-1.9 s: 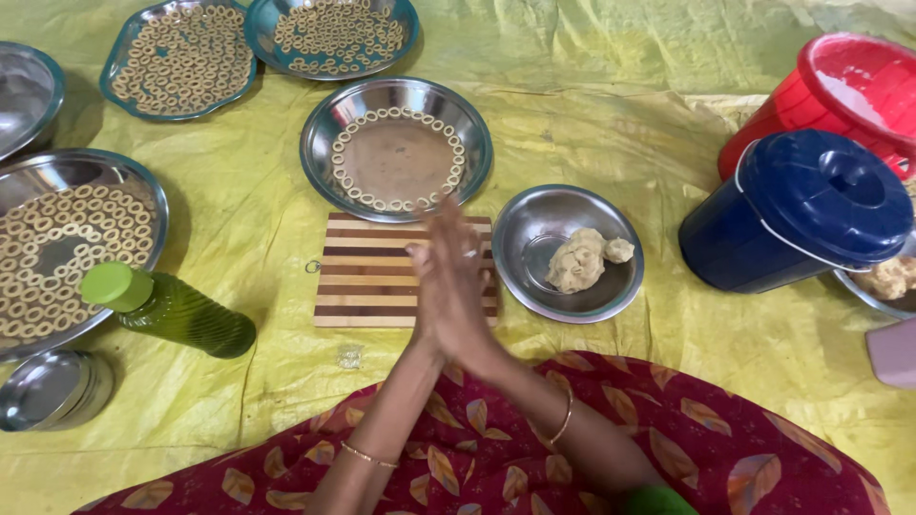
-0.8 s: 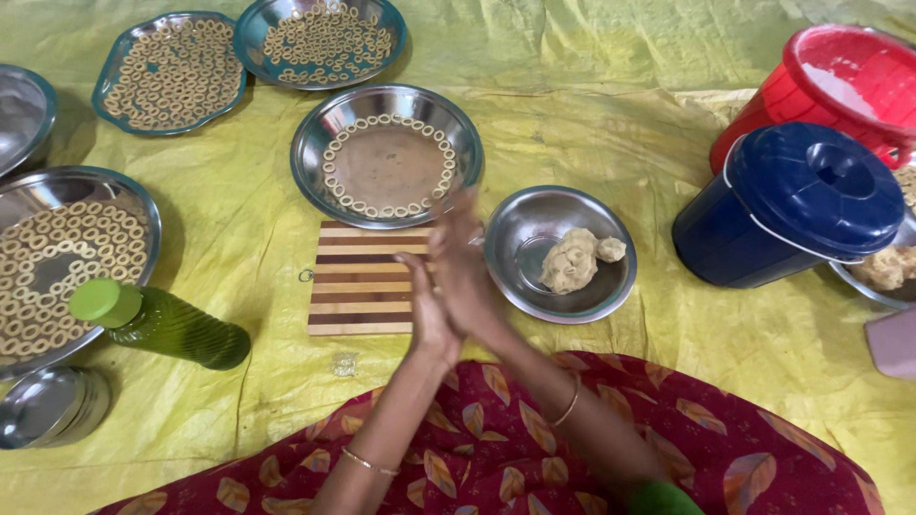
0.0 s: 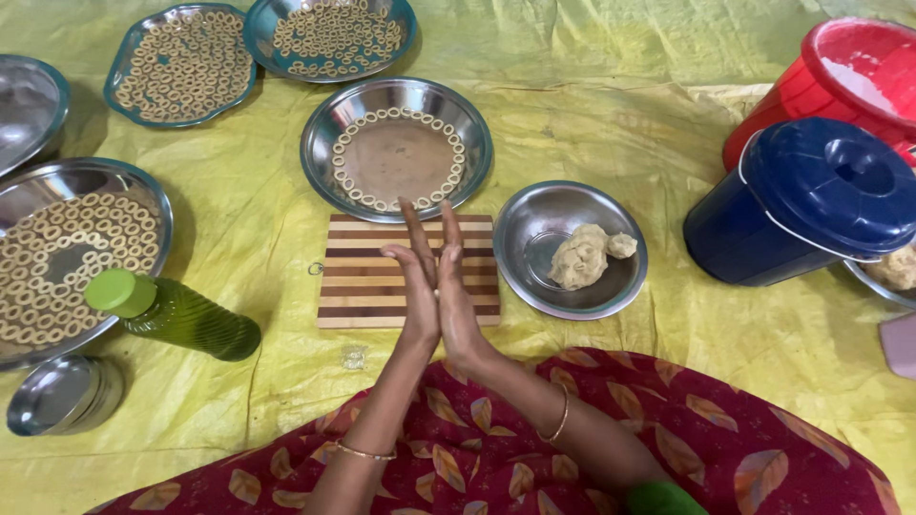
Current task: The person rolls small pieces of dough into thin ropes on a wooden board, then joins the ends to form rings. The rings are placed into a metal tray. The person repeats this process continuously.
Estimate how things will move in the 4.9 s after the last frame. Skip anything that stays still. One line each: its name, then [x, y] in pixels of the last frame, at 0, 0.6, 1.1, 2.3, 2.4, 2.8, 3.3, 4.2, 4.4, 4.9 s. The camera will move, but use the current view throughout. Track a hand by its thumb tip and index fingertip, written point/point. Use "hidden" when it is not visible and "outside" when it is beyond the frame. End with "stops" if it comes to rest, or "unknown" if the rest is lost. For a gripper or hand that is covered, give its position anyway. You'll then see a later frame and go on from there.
small rolled piece of dough: [437, 292] [407, 296] [464, 273] [459, 270] [456, 266] [455, 260] [454, 254] [426, 241] [414, 248] [398, 266]
left hand: [391, 250]/[405, 197] [407, 252]/[445, 211] [448, 234]/[466, 204] [462, 267]/[459, 259] [459, 263]/[457, 257] [446, 247]/[450, 246] [443, 244]/[446, 239] [411, 224]/[421, 216] [392, 217]/[422, 207] [373, 211]/[410, 185]
right hand: [467, 250]/[457, 204] [474, 230]/[480, 178] [498, 184]/[484, 180] [463, 246]/[461, 243] [470, 242]/[468, 240] [546, 219]/[550, 215] [561, 237]/[567, 226] [437, 254]/[434, 245] [429, 267]/[427, 257] [420, 283]/[412, 270]

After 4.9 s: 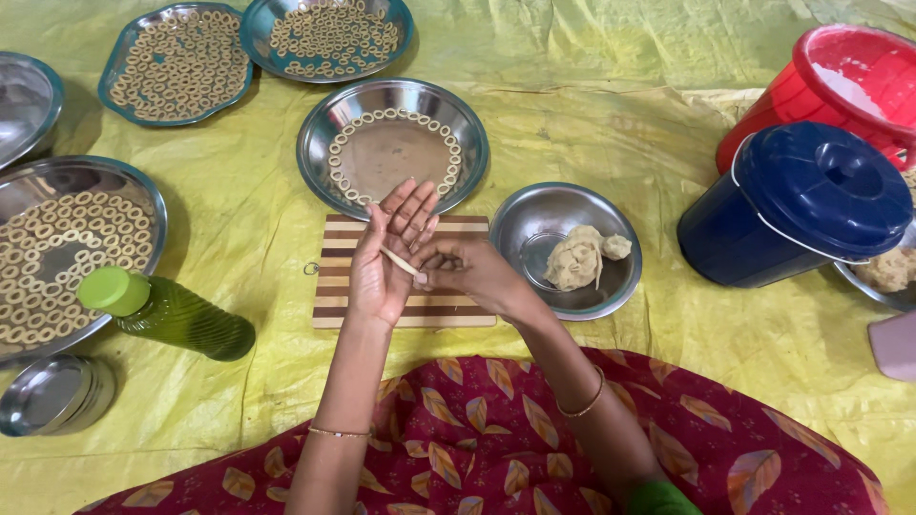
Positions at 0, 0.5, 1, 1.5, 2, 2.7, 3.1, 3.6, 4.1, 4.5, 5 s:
small rolled piece of dough: [399, 262] [403, 260] [401, 260] [403, 251] [398, 256] hidden hidden hidden hidden hidden [480, 277]
left hand: [374, 206]/[411, 182] [384, 211]/[397, 175] [362, 206]/[393, 175] [358, 226]/[422, 192] [318, 222]/[381, 172] [413, 255]/[479, 199] [410, 251]/[455, 204] [404, 241]/[452, 203] [412, 242]/[456, 204] [400, 241]/[450, 239] [396, 240]/[492, 208]
right hand: [421, 279]/[413, 266] [420, 283]/[417, 268] [428, 279]/[422, 269] [430, 264]/[421, 251] [423, 274]/[430, 253] [485, 232]/[512, 158] [387, 323]/[395, 251] [359, 374]/[362, 296] [365, 343]/[378, 276] [433, 236]/[432, 188] [546, 181]/[548, 144]

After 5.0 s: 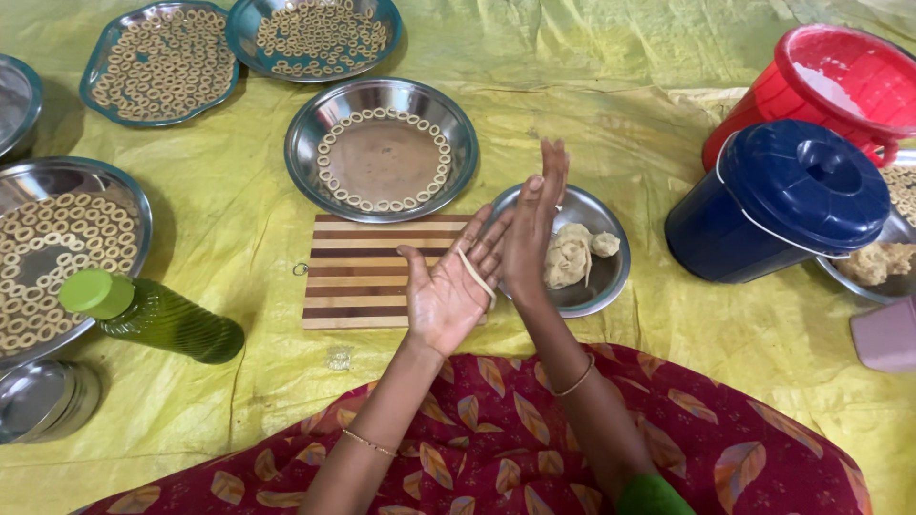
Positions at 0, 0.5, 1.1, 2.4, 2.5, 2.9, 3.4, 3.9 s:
small rolled piece of dough: [475, 275] [442, 272] [394, 251] [437, 266] [436, 262] [432, 257] [437, 259] [440, 260]
left hand: [391, 238]/[487, 206] [363, 228]/[449, 184] [336, 230]/[374, 193] [429, 281]/[434, 283] [428, 277]/[432, 278] [429, 259]/[430, 252] [437, 261]/[436, 254] [437, 264]/[437, 253]
right hand: [541, 179]/[543, 142] [524, 188]/[496, 148] [411, 252]/[412, 239] [455, 259]/[449, 256] [452, 263]/[447, 255] [443, 264]/[446, 253] [449, 261]/[448, 250] [451, 258]/[448, 252]

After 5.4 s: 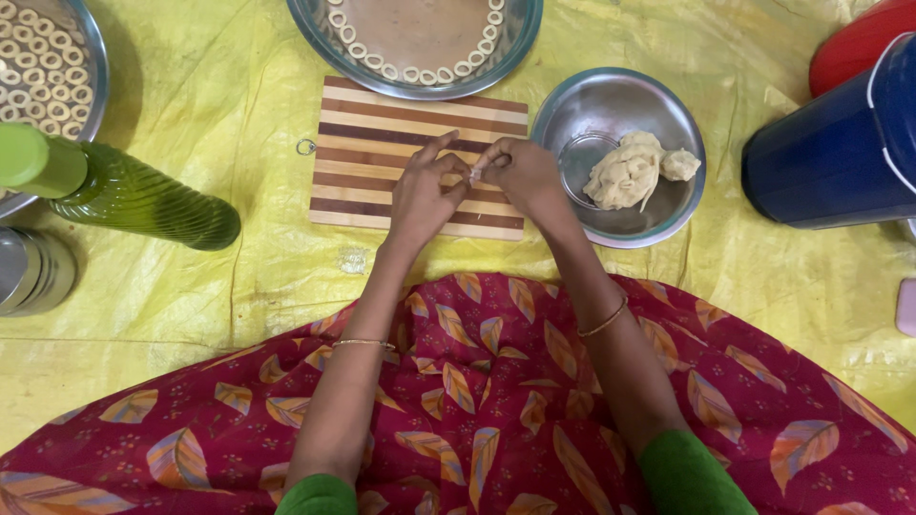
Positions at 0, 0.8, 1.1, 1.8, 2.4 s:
small rolled piece of dough: [474, 173] [449, 142] [452, 149] [460, 146] [432, 177]
left hand: [464, 186]/[466, 177] [440, 132]/[448, 137] [443, 140]/[446, 142] [444, 139]/[455, 142] [420, 170]/[426, 168]
right hand: [480, 170]/[480, 168] [658, 158]/[656, 156] [655, 165]/[661, 161] [508, 132]/[500, 120] [444, 181]/[443, 157]

